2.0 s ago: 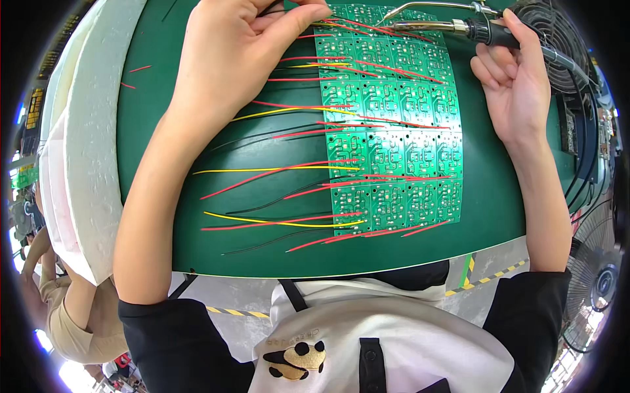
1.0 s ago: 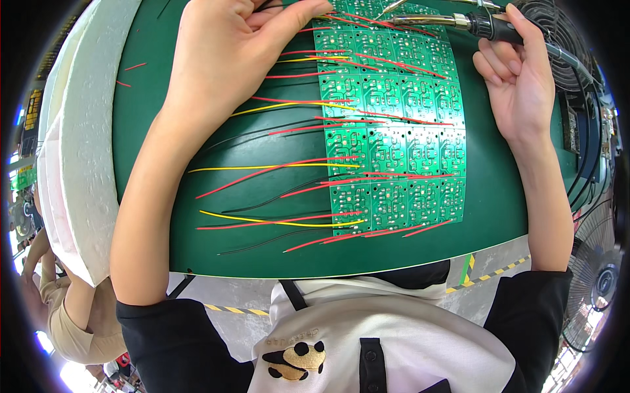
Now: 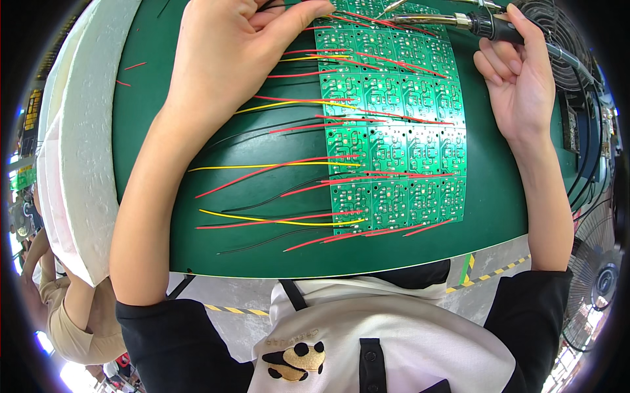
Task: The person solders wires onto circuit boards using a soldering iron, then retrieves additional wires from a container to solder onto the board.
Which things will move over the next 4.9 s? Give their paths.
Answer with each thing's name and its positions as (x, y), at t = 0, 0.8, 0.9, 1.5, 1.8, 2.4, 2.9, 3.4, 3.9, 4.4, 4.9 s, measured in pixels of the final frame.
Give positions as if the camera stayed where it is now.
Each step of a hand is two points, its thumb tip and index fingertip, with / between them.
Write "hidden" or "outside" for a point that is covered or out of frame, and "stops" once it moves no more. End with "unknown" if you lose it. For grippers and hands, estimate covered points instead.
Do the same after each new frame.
soldering iron with solder feed tube: (486, 24) (491, 22) (496, 26) (525, 51) (494, 52) (491, 57) (492, 56) (488, 61) stops
bunch of black wires: (269, 6) (265, 6) (266, 5) (244, 20) (276, 56) (269, 62) (291, 69) (292, 71) (290, 72) (292, 73) (294, 80)
left hand: (317, 3)/(308, 4) (315, 6)/(307, 7) (312, 4)/(305, 6) outside (316, 57)/(313, 50) (306, 56)/(311, 50) (317, 60)/(333, 53) (321, 62)/(340, 53) (319, 61)/(338, 52) (320, 61)/(339, 51) (322, 63)/(346, 51)

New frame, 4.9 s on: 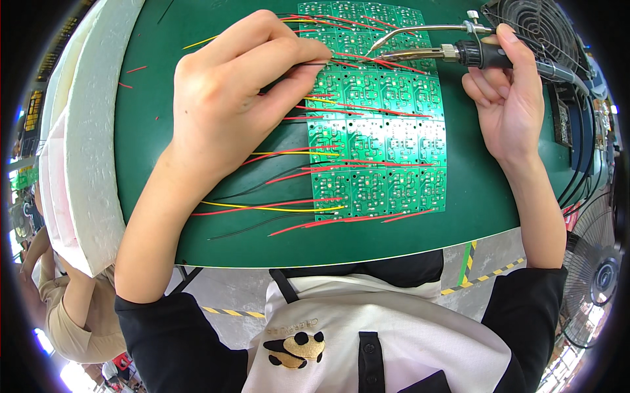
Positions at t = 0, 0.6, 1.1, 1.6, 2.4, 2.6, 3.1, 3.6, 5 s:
soldering iron with solder feed tube: (470, 53) (470, 53) (471, 52) (474, 50) (485, 70) (483, 84) (482, 92) (482, 89) (474, 98)
bunch of black wires: (279, 79) (279, 77) (275, 75) (274, 76) (258, 62) (270, 88) (283, 112) (301, 117) (292, 105)
left hand: (305, 62)/(326, 49) (304, 60)/(325, 48) (304, 56)/(325, 44) (305, 59)/(326, 46) (290, 73)/(303, 66) (308, 93)/(316, 87) (315, 98)/(333, 88) (313, 104)/(337, 93) (297, 127)/(330, 103)

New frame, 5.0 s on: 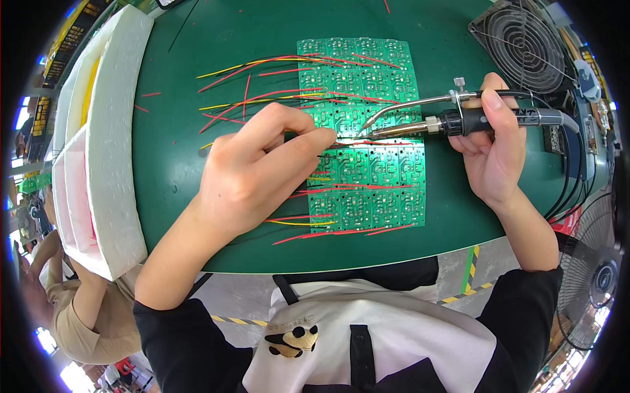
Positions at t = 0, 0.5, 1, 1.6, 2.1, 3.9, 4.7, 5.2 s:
soldering iron with solder feed tube: (453, 122) (450, 121) (456, 117) (452, 119) (451, 123) hidden (479, 87) (471, 111)
bunch of black wires: (291, 136) (292, 134) (292, 135) (292, 133) (292, 135) (292, 136) (293, 132) (280, 130)
left hand: (296, 153)/(323, 135) (294, 151)/(323, 135) (298, 151)/(325, 135) (294, 151)/(324, 132) (292, 151)/(325, 133) (294, 152)/(323, 133) (305, 122)/(319, 112) (300, 126)/(305, 102)

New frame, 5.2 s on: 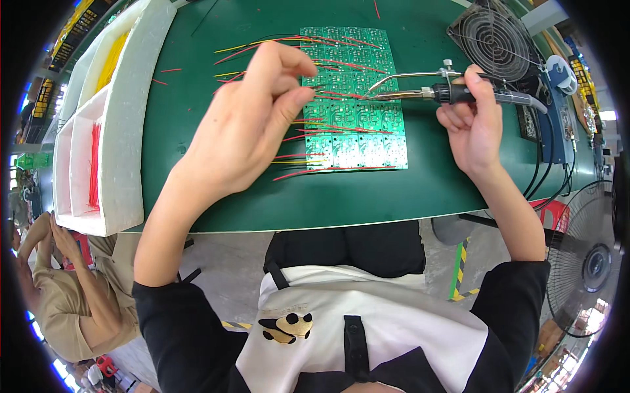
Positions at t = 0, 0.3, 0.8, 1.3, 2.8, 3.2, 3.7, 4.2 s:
soldering iron with solder feed tube: (442, 92) (439, 105) (434, 125) (431, 127) (429, 130) (433, 132) (445, 108) (493, 130)
bunch of black wires: (287, 92) (283, 130) (289, 144) (287, 145) (293, 145) (293, 145) (284, 144) (192, 128)
left hand: (303, 88)/(308, 74) (304, 117)/(309, 112) (303, 140)/(310, 131) (301, 140)/(308, 131) (299, 143)/(308, 133) (302, 144)/(309, 133) (303, 136)/(312, 129) (218, 124)/(222, 123)
right hand: (470, 72)/(471, 95) (466, 79)/(469, 102) (462, 91)/(464, 114) (459, 92)/(462, 115) (461, 101)/(461, 121) (465, 104)/(466, 124) (476, 83)/(476, 105) (529, 148)/(508, 132)

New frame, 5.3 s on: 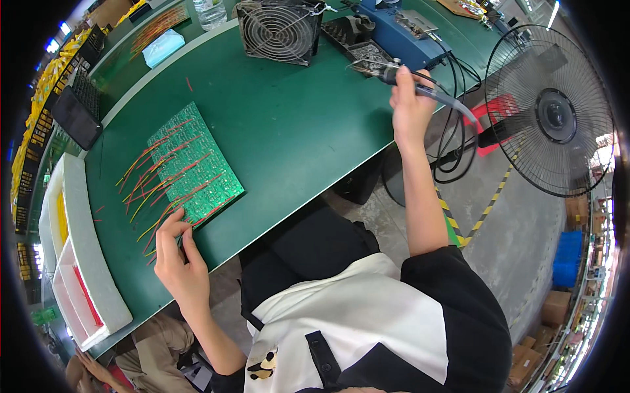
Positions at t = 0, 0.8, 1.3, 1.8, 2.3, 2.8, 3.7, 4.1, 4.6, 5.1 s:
soldering iron with solder feed tube: (390, 75) (387, 75) (394, 73) (391, 71) (406, 73) (413, 81) (257, 139) (255, 148) (258, 160) (257, 161)
bunch of black wires: (180, 246) (180, 249) (181, 250) (179, 252) (180, 252) (181, 251) (177, 242) (180, 227) hidden hidden
left hand: (183, 230)/(184, 226) (181, 234)/(182, 232) (182, 232)/(183, 233) (180, 234)/(181, 233) (180, 233)/(181, 233) (182, 232)/(183, 233) (175, 218)/(170, 215) (180, 208)/(179, 200) (185, 218)/(185, 210) (184, 218)/(182, 207)
right hand: (400, 68)/(404, 82) (401, 67)/(401, 80) (407, 67)/(408, 79) (404, 66)/(403, 77) (417, 69)/(417, 79) (428, 79)/(426, 88) (277, 113)/(287, 133) (267, 120)/(275, 136) (264, 132)/(287, 143) (261, 130)/(283, 145)

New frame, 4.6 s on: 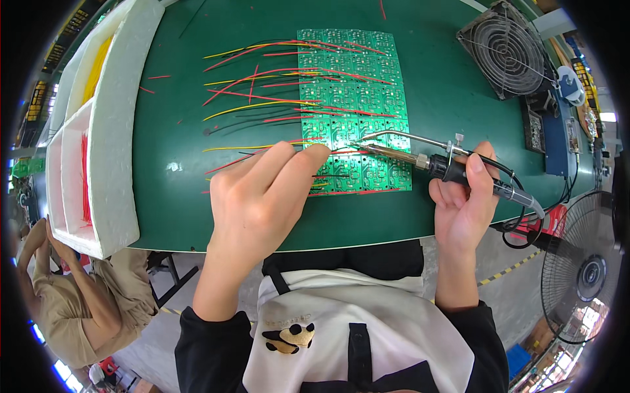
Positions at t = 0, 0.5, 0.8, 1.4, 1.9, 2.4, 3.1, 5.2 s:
soldering iron with solder feed tube: (440, 167) (439, 168) (442, 167) (466, 184) (442, 189) (436, 193) stops
bunch of black wires: hidden hidden hidden hidden (277, 228) (287, 214) (288, 213) (283, 202)
left hand: (299, 161)/(312, 155) (298, 161)/(312, 150) (297, 161)/(311, 150) (293, 188)/(297, 186) (300, 192)/(317, 187) (310, 189)/(319, 185) stops
right hand: (475, 154)/(477, 178) (476, 153)/(474, 177) (480, 155)/(476, 177) (502, 173)/(492, 194) (479, 178)/(477, 197) (473, 181)/(472, 200) stops

